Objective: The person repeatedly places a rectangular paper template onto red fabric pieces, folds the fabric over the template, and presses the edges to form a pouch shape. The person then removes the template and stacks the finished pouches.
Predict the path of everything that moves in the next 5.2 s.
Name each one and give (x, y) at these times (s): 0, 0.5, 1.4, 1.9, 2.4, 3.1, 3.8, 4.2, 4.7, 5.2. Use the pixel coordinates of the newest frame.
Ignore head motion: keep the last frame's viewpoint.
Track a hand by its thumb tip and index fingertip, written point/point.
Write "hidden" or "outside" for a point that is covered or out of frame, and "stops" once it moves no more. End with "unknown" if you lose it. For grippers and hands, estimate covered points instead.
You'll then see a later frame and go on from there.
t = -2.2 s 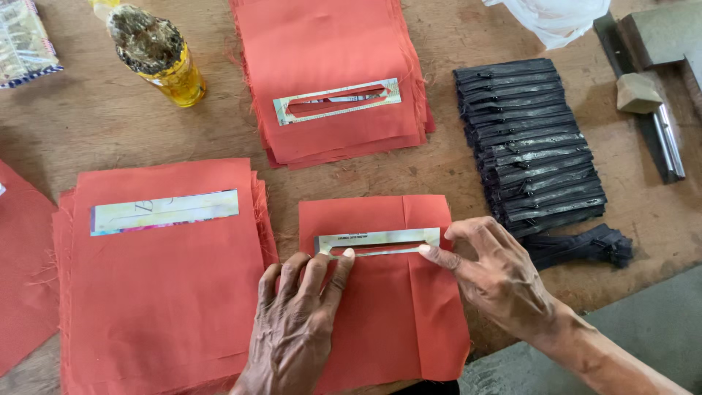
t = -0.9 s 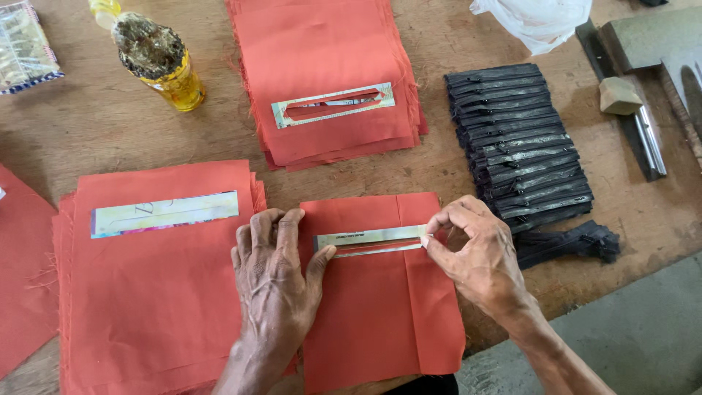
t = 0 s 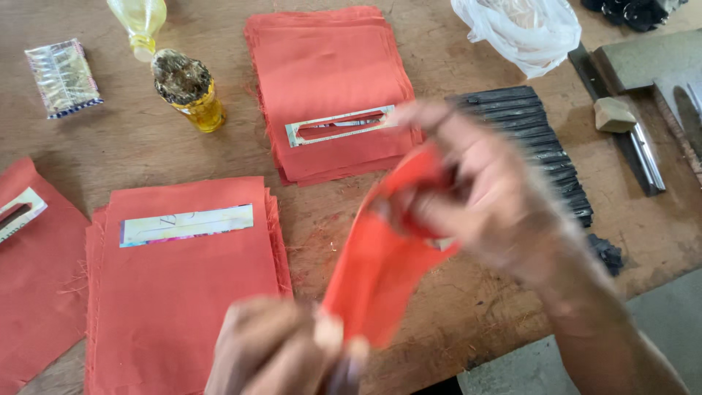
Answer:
red fabric piece with slotted paper strip: (386, 247) (379, 198) (390, 229) (389, 233) stops
left hand: (364, 323)/(325, 318) (352, 276)/(317, 258) (353, 304)/(335, 301) (351, 278)/(353, 270) (352, 286)/(354, 270) (337, 309)/(355, 281) (353, 309)/(355, 284) (360, 282)/(353, 272) (338, 316)/(358, 277) (343, 338)/(364, 283)
right hand: (394, 190)/(380, 135) (449, 238)/(456, 208) (390, 279)/(386, 258) (393, 281)/(371, 267) (395, 287)/(373, 273) (394, 307)/(370, 279) (393, 307)/(371, 281) (394, 307)/(374, 280) (397, 308)/(370, 277) (414, 312)/(390, 282)

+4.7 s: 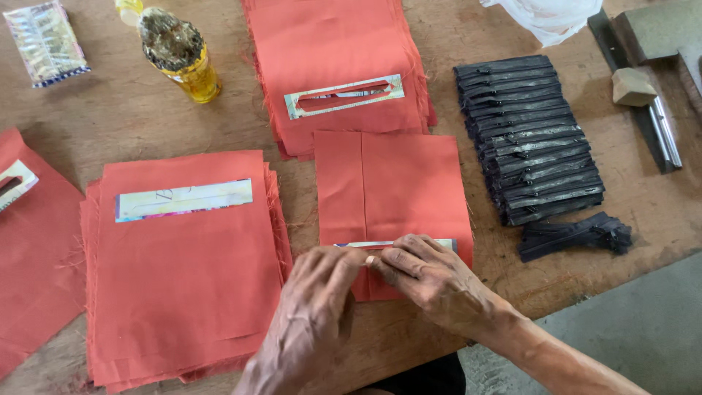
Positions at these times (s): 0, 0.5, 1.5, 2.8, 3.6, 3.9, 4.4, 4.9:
red fabric piece with slotted paper strip: (393, 214) (393, 214) (389, 216) (382, 226) (383, 226) (387, 229) stops
left hand: (340, 293)/(361, 255) (345, 315)/(366, 261) (353, 309)/(366, 258) (413, 320)/(417, 269) (387, 326)/(404, 278) (426, 373)/(427, 354) (399, 284)/(389, 264) (421, 302)/(409, 262)
right hand: (399, 285)/(373, 255) (416, 290)/(392, 259) (454, 290)/(427, 254) (456, 296)/(427, 274) (446, 280)/(465, 260) (447, 277)/(440, 248) (440, 290)/(448, 263) (445, 293)/(456, 263)

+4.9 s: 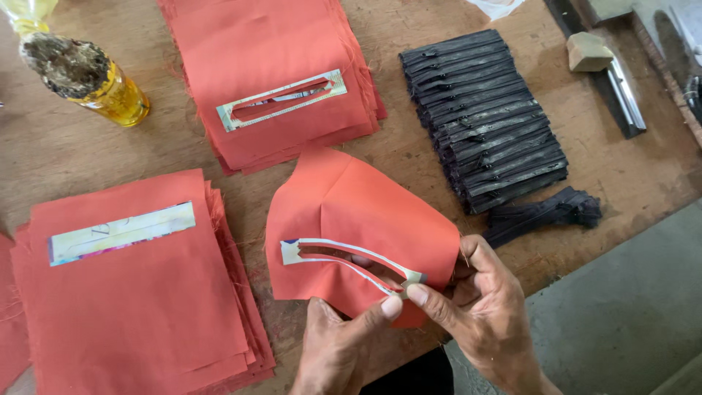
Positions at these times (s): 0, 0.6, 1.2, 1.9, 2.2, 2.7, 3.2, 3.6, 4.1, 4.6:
red fabric piece with slotted paper strip: (358, 234) (350, 232) (363, 221) (374, 225) (367, 225) (364, 219) (339, 220) (340, 222) (341, 221) (328, 218)
left hand: (393, 304)/(381, 262) (360, 274)/(350, 249) (282, 244)/(253, 221) (304, 271)/(304, 242) (317, 275)/(296, 254) (301, 261)/(284, 242) (283, 260)/(253, 224) (293, 263)/(259, 247) (282, 262)/(252, 238) (267, 263)/(233, 233)
right hand: (418, 290)/(428, 257) (406, 283)/(412, 237) (427, 256)/(459, 181) (460, 252)/(451, 220) (446, 256)/(437, 229) (443, 253)/(433, 227) (432, 253)/(428, 222) (389, 248)/(417, 218) (406, 249)/(425, 210) (415, 237)/(413, 212)

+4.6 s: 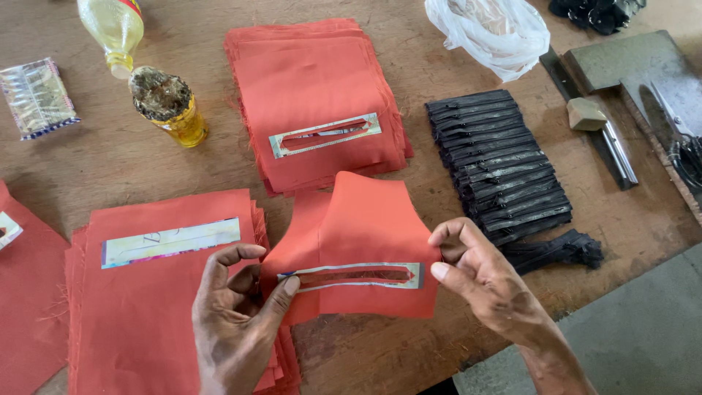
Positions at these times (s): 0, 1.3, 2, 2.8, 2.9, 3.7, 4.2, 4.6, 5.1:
red fabric piece with slotted paper strip: (353, 244) (342, 255) (383, 278) (334, 38) (326, 94) (316, 105) stops
red fabric piece with scribbled paper strip: (172, 293) (172, 293) (172, 293) (172, 293) (172, 293) (172, 293) (186, 290) (9, 308) (334, 281)
left hand: (292, 283)/(262, 251) (370, 288)/(363, 263) (330, 288)/(316, 255) (275, 120)/(241, 32) (286, 137)/(262, 75) (283, 316)/(267, 309) (238, 304)/(234, 296) (12, 374)/(1, 345) (302, 311)/(290, 283)
right hand: (434, 267)/(430, 244) (401, 299)/(406, 266) (459, 295)/(456, 270) (436, 102)/(434, 62) (408, 125)/(400, 94) (399, 196)/(401, 160) (307, 327)/(279, 297) (293, 330)/(279, 291) (377, 265)/(369, 234)

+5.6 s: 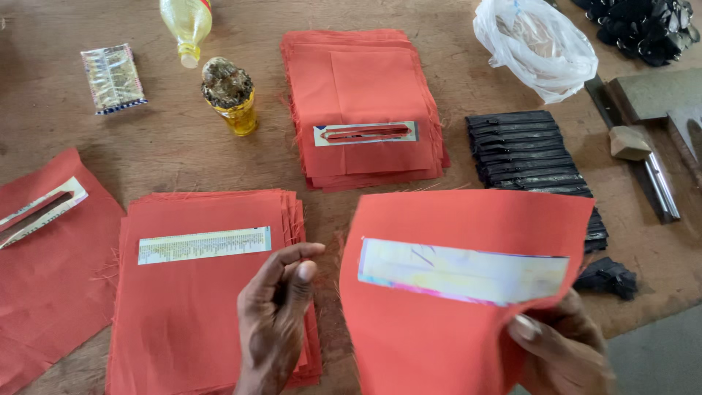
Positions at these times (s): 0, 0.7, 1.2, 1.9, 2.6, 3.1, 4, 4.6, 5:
red fabric piece with scribbled paper strip: (452, 313) (415, 317) (409, 318) (409, 322) stops
left hand: (310, 265)/(319, 252) (367, 295)/(345, 236) (358, 306)/(346, 251) (361, 289)/(362, 275) (363, 291)/(362, 282) (358, 300)/(363, 290) (357, 315)/(364, 293) (354, 319)/(365, 293) (366, 289)/(359, 271)
right hand: (525, 321)/(529, 287) (467, 285)/(480, 238) (397, 292)/(387, 263) (396, 291)/(386, 274) (401, 291)/(381, 274) (393, 299)/(383, 286) (402, 313)/(381, 290) (401, 316)/(381, 289) (403, 311)/(380, 284)

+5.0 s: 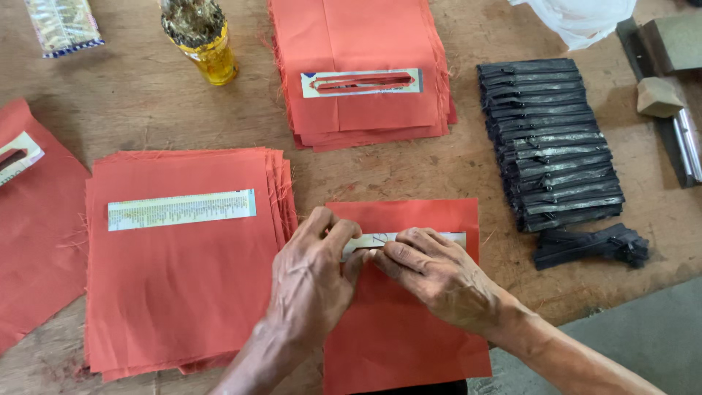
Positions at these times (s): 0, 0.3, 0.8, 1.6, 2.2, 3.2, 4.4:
red fabric piece with scribbled paper strip: (405, 292) (404, 292) (403, 293) (399, 293) (396, 291) (391, 294) (413, 280)
left hand: (361, 255)/(354, 237) (359, 256)/(342, 230) (358, 258)/(336, 236) (345, 257)/(327, 240) (396, 293)/(413, 252) (380, 301)/(401, 251) (340, 293)/(339, 268)
right hand: (400, 277)/(376, 250) (399, 278)/(375, 251) (420, 280)/(393, 250) (450, 278)/(426, 251) (450, 265)/(428, 245) (462, 280)/(440, 254) (485, 268)/(490, 253)

